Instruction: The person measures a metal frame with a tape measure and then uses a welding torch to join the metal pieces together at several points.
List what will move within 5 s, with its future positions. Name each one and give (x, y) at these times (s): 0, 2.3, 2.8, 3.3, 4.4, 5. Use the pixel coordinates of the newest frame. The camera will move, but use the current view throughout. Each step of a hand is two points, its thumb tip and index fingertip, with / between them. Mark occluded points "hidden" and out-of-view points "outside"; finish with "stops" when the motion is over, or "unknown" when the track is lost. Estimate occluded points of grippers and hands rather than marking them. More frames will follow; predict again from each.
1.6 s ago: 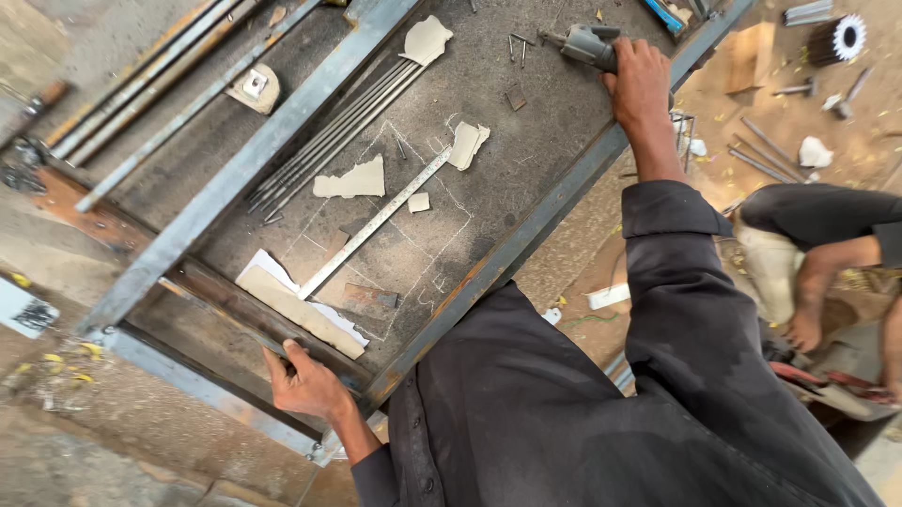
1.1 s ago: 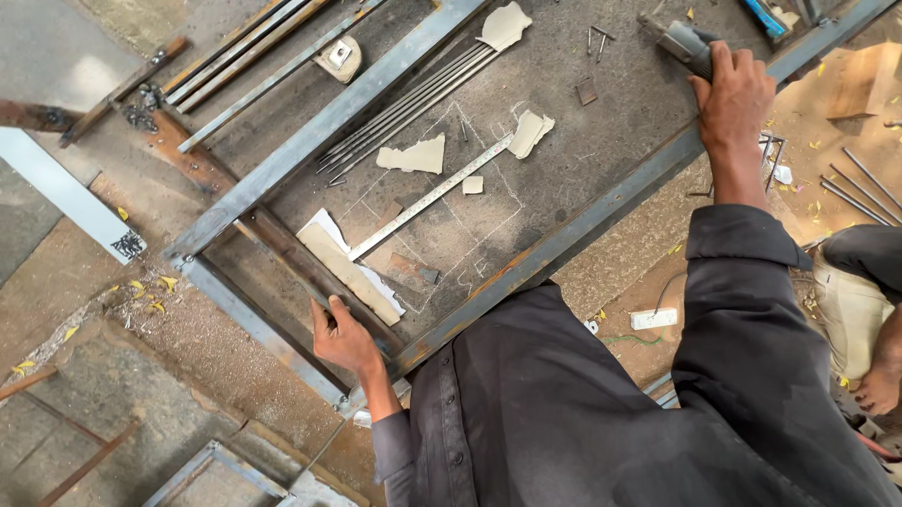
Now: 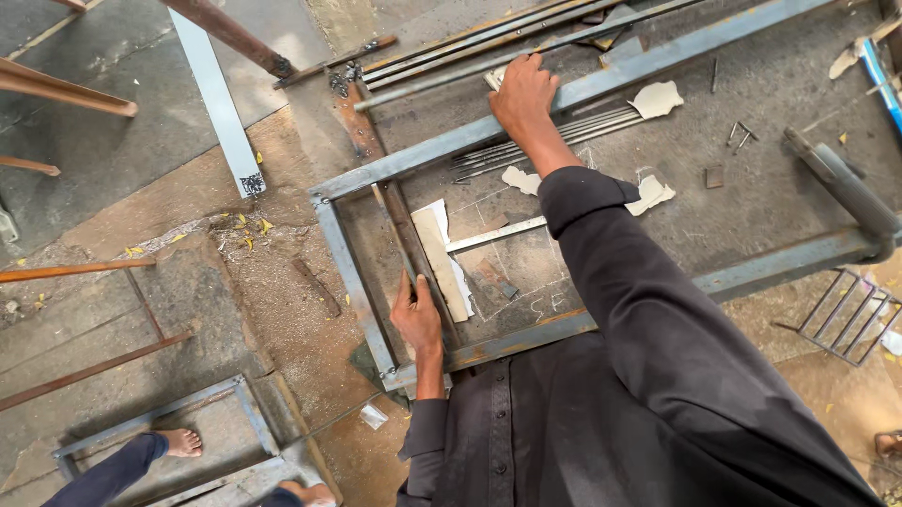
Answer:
welding electrode holder: (843, 183) (843, 183) (843, 183) (843, 183) (817, 184) (840, 192)
tape measure case: (498, 79) (736, 352) (676, 344) (758, 393) hidden hidden
right hand: (489, 98)/(528, 62) (743, 358)/(746, 356) (672, 345)/(688, 337) (765, 408)/(747, 382) (805, 201)/(851, 191) (828, 181)/(855, 157)

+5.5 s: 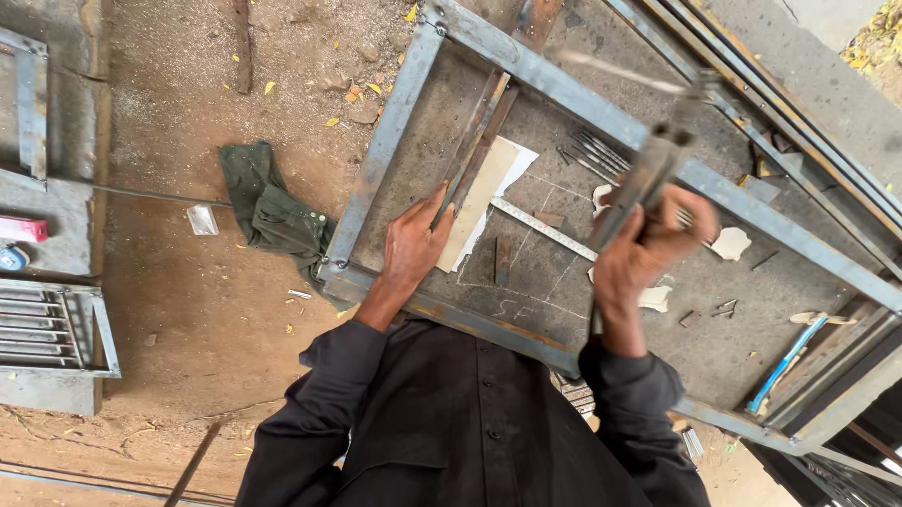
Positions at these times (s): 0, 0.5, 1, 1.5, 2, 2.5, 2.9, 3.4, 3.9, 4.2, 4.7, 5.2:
welding electrode holder: (644, 176) (563, 170) (563, 170) (563, 173) (560, 185) (556, 182) (555, 184) (556, 180) (670, 224) (669, 322) (686, 305) (681, 295)
short steel crossbar rod: (461, 169) (464, 161) (466, 160) (466, 160) (466, 162) (466, 160) (464, 162) (465, 162) (468, 165) (470, 166) (462, 184) (441, 203)
left hand: (450, 210)/(444, 183) (452, 207)/(445, 178) (452, 207)/(445, 179) (452, 207)/(447, 179) (452, 207)/(446, 179) (453, 206)/(447, 178) (454, 209)/(449, 180) (450, 210)/(445, 182) (455, 208)/(450, 179) (460, 208)/(456, 182) (454, 216)/(445, 180) (441, 230)/(434, 186)
right hand: (636, 202)/(680, 188) (510, 201)/(579, 161) (508, 192)/(576, 146) (512, 194)/(579, 149) (510, 207)/(576, 160) (506, 202)/(569, 155) (506, 202)/(567, 152) (506, 200)/(571, 153) (607, 246)/(721, 216) (650, 354)/(704, 321) (654, 345)/(687, 333) (632, 343)/(653, 328)

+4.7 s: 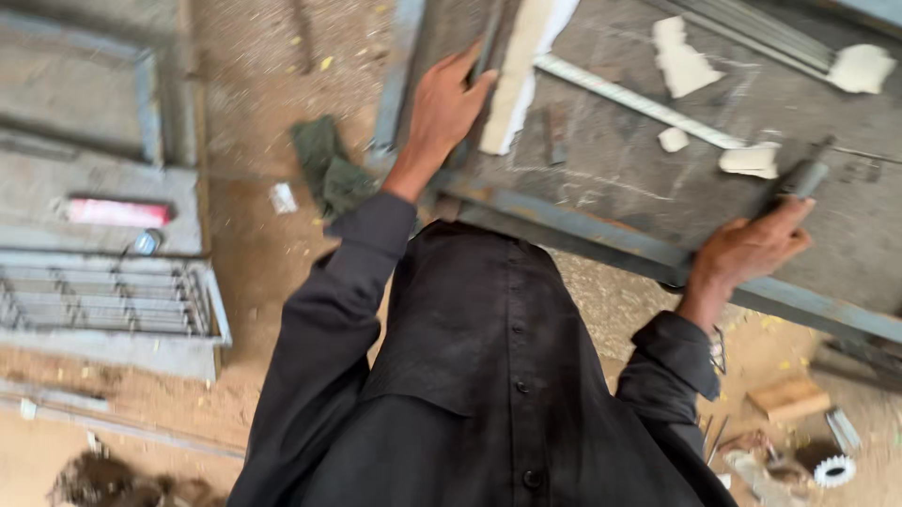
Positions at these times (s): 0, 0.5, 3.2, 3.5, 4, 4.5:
welding electrode holder: (793, 190) (786, 178) (765, 249) stops
steel ruler: (638, 103) (638, 103) (499, 173) (622, 111) outside outside
short steel crossbar rod: (488, 42) (470, 74) (459, 130) (467, 79) (485, 24) (490, 17)
left hand: (483, 79)/(470, 46) (474, 105)/(461, 57) (476, 101)/(469, 103) (469, 103)/(464, 53) stops
right hand: (753, 230)/(795, 202) (722, 231)/(747, 205) (533, 187)/(527, 180) (656, 138)/(656, 128) outside outside

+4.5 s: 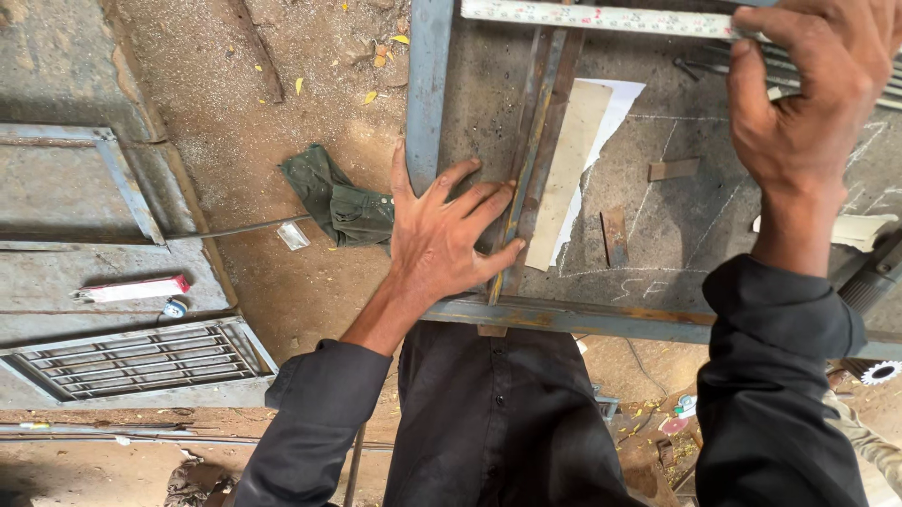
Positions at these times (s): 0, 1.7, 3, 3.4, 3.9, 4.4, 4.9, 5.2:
welding electrode holder: (877, 273) hidden hidden hidden hidden (532, 432) (477, 412) (486, 405)
steel ruler: (655, 23) (522, 334) (666, 269) (725, 306) stops
short steel crossbar rod: (534, 134) hidden hidden hidden (503, 241) (519, 228) (534, 157) (525, 201)
right hand: (758, 67)/(743, 49) (597, 312)/(595, 308) (742, 263)/(738, 247) (800, 272)/(808, 259) unknown

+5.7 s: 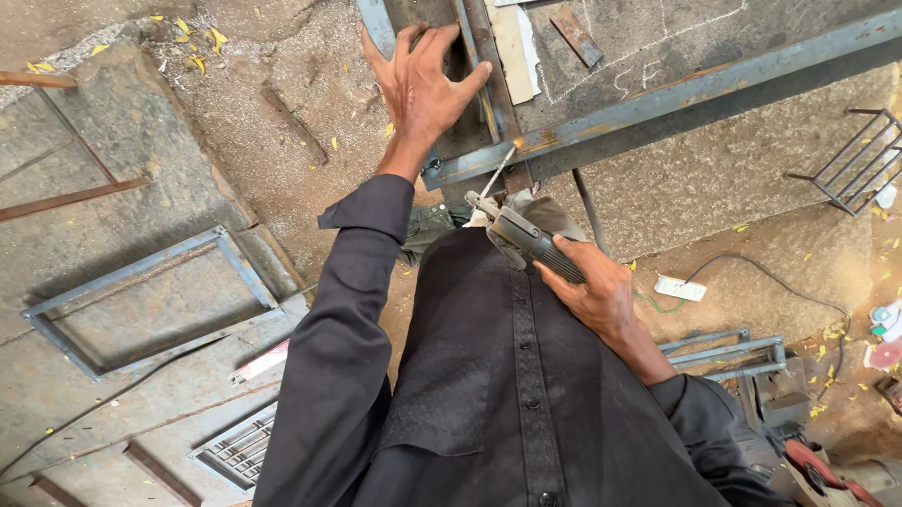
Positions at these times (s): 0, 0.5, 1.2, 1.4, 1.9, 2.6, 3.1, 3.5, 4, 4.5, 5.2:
welding electrode holder: (530, 239) (526, 242) (521, 233) (521, 234) (519, 237) (518, 234) (517, 234) (518, 230) (615, 175) outside outside
short steel crossbar rod: (471, 49) (473, 55) (475, 56) (475, 57) (471, 49) hidden hidden (451, 14) stops
left hand: (490, 71)/(457, 30) (486, 71)/(455, 34) (489, 72)/(457, 32) (489, 71)/(456, 33) (489, 70)/(460, 28) (487, 65)/(458, 20) (488, 67)/(440, 8) (485, 69)/(445, 10) (480, 55)/outside (479, 61)/(449, 28) (478, 57)/(449, 27)
right hand: (541, 266)/(559, 240) (537, 268)/(555, 238) (531, 262)/(548, 229) (531, 261)/(549, 229) (531, 263)/(548, 229) (529, 261)/(547, 229) (528, 261)/(547, 232) (528, 258)/(547, 227) (612, 199)/(652, 176) outside outside

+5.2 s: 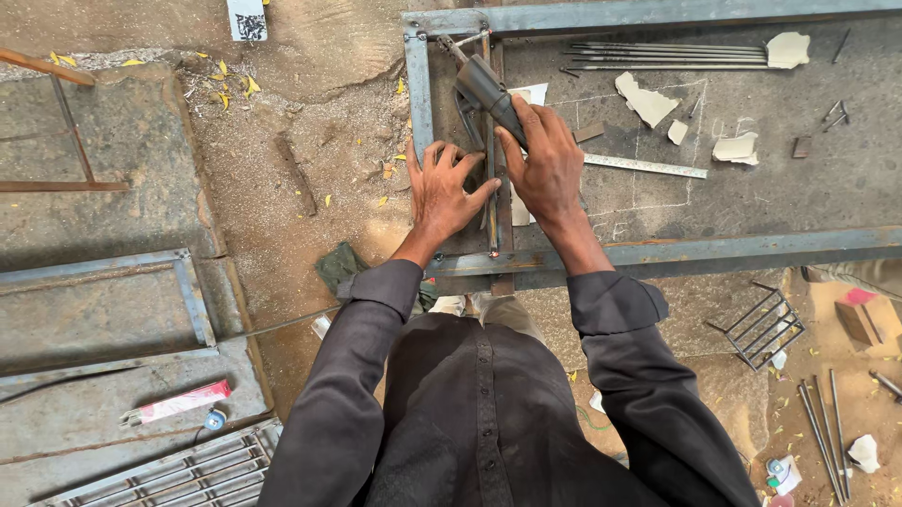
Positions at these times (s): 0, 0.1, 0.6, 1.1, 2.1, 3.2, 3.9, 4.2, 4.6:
welding electrode holder: (490, 96) (491, 94) (491, 93) (492, 93) (500, 87) outside outside outside outside
left hand: (498, 187)/(480, 159) (497, 186)/(480, 159) (498, 186)/(481, 159) (498, 187)/(480, 158) (503, 184)/(488, 155) (748, 452)/(787, 427) outside outside outside
right hand: (501, 132)/(517, 96) (501, 130)/(518, 94) (500, 129)/(517, 93) (501, 128)/(518, 92) (511, 127)/(529, 94) outside outside outside outside

